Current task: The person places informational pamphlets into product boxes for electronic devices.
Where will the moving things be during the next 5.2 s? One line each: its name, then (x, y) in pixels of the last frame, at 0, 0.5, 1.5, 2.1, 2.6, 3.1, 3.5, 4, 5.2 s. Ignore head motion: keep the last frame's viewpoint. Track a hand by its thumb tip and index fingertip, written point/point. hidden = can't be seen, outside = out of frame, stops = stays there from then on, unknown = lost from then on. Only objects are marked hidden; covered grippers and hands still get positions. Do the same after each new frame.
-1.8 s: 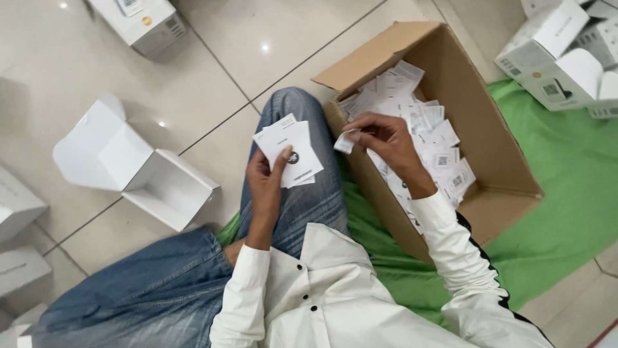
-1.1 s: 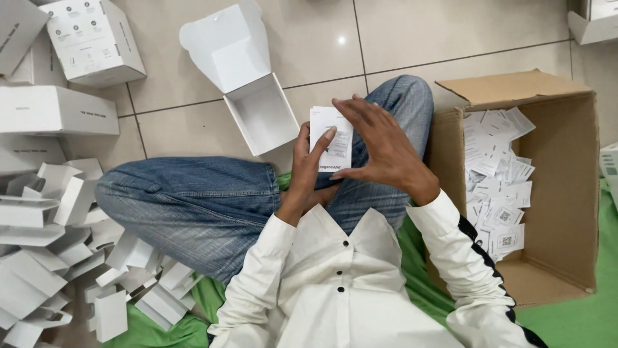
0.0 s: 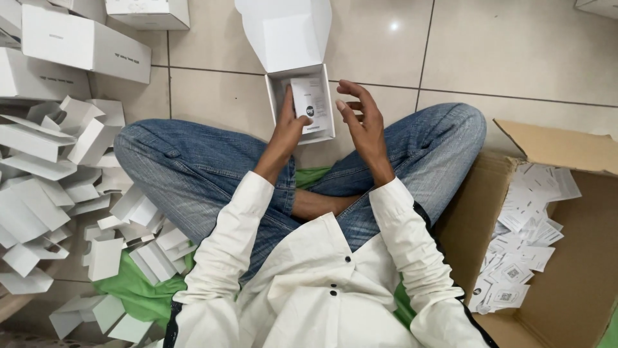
folded white cardboard insert: hidden hidden (94, 307) (84, 315) (264, 165) (278, 84) (284, 78) (272, 91) (180, 211)
left hand: (310, 120)/(289, 84) (312, 108)/(285, 87) (150, 285)/(119, 279) (83, 286)/(119, 255) (250, 167)/(242, 132) (264, 86)/(259, 68) (271, 79)/(267, 64) (264, 95)/(257, 77) outside
right hand: (338, 105)/(342, 83) (328, 111)/(328, 92) (127, 288)/(81, 296) (123, 279)/(82, 278) (297, 146)/(285, 123) (300, 80)/(297, 59) (305, 74)/(302, 60) (300, 81)/(295, 71) (136, 320)/(109, 326)

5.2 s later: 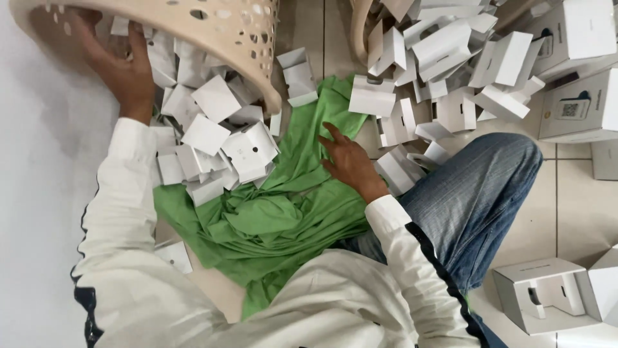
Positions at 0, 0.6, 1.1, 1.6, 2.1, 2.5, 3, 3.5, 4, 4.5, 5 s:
beige perforated laundry basket: (169, 39) (205, 36) (380, 135) stops
white cardboard tray insert: hidden hidden hidden (316, 168) (361, 173) (351, 164) (347, 161) (500, 310) outside outside (580, 347)
left hand: (135, 29)/(69, 6) (218, 30)/outside (92, 123)/(92, 120) (194, 160)/(200, 159) (304, 193)/(311, 174) (340, 187)/(352, 163) (345, 171)/(371, 144) (458, 293)/(510, 261) outside (569, 334)/(604, 321) (560, 328)/(583, 307)
right hand: (322, 160)/(319, 136) (319, 166)/(317, 162) (339, 155)/(335, 133) (324, 186)/(335, 146) (378, 192)/(385, 170) (357, 199)/(352, 192) (346, 186)/(345, 172) (532, 344)/(541, 314) outside outside outside

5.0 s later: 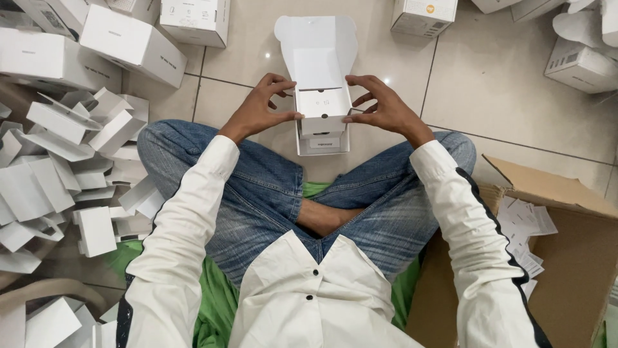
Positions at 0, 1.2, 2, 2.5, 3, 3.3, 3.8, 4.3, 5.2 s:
left hand: (303, 121)/(294, 86) (307, 132)/(307, 80) (309, 95)/(294, 55) (310, 119)/(294, 73) (269, 98)/(272, 89) (311, 104)/(300, 89) (309, 115)/(287, 81) (309, 155)/(297, 129) (309, 144)/(291, 120)
right hand: (345, 123)/(347, 77) (336, 136)/(333, 83) (341, 88)/(363, 46) (341, 119)/(342, 82) (372, 97)/(370, 85) (356, 97)/(360, 79) (343, 120)/(355, 89) (344, 155)/(352, 128) (335, 148)/(354, 107)

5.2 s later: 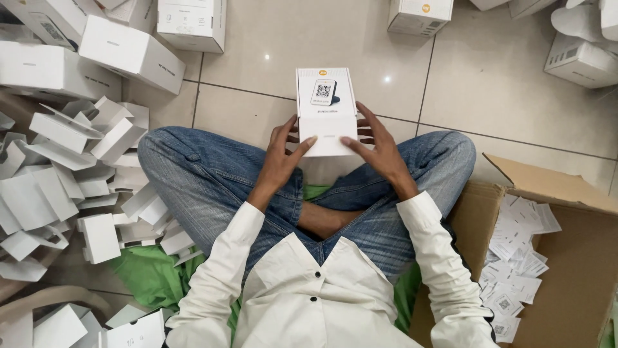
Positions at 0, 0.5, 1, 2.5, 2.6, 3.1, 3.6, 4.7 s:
white product box with hinged lid: (326, 111) (337, 90) (304, 118) hidden hidden hidden hidden hidden
white product box with hinged lid: hidden outside outside outside outside outside outside (333, 102)
left hand: (313, 141)/(294, 117) (316, 98)/(307, 79) (285, 131)/(281, 122) (216, 92)/(214, 71) (248, 84)/(248, 63) outside outside (296, 109)/(288, 70)
right hand: (339, 144)/(357, 104) (357, 100)/(368, 79) (329, 127)/(332, 121) (301, 135)/(298, 126) (323, 127)/(319, 115) (590, 14)/(587, 3) (567, 1)/(546, 8) (347, 123)/(346, 101)

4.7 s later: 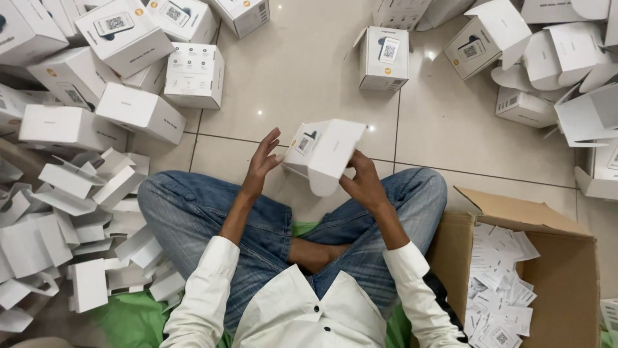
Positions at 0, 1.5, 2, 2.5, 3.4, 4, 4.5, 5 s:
white product box with hinged lid: (321, 155) (294, 157) stops
stack of white pamphlets: hidden hidden hidden hidden (537, 278) (538, 290) (526, 267) (514, 266)
left hand: (289, 163)/(281, 131) (421, 190)/(428, 159) (472, 261)/(504, 262) (477, 259)/(473, 256) (540, 269)/(528, 261) (530, 277)/(527, 264) (541, 264)/(538, 258) (530, 263)/(521, 261)
right hand: (334, 173)/(332, 154) (537, 263)/(561, 247) (519, 292)/(543, 281) (521, 265)/(545, 256) (560, 299)/(557, 294) (564, 299)/(559, 291) (521, 297)/(530, 282) (491, 311)/(492, 310)

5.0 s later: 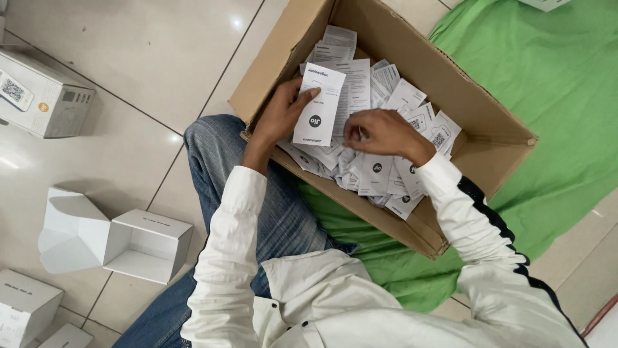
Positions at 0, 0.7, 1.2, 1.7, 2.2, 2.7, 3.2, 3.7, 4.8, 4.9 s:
stack of white pamphlets: (319, 104) (318, 110) (315, 106) (312, 119) (99, 318) (82, 345) (110, 295) (114, 307) outside outside
left hand: (318, 90)/(320, 87) (322, 106)/(320, 91) (314, 96)/(315, 85) (312, 113)/(313, 99) (119, 278)/(109, 262) (106, 308)/(94, 288) (116, 270)/(117, 259) (116, 274)/(107, 267) outside outside
right hand: (356, 149)/(357, 145) (319, 167)/(321, 85) (321, 123)/(343, 67) (325, 114)/(325, 99) (133, 268)/(107, 250) (108, 302)/(96, 293) (123, 298)/(99, 291) (114, 310)/(87, 307) outside outside

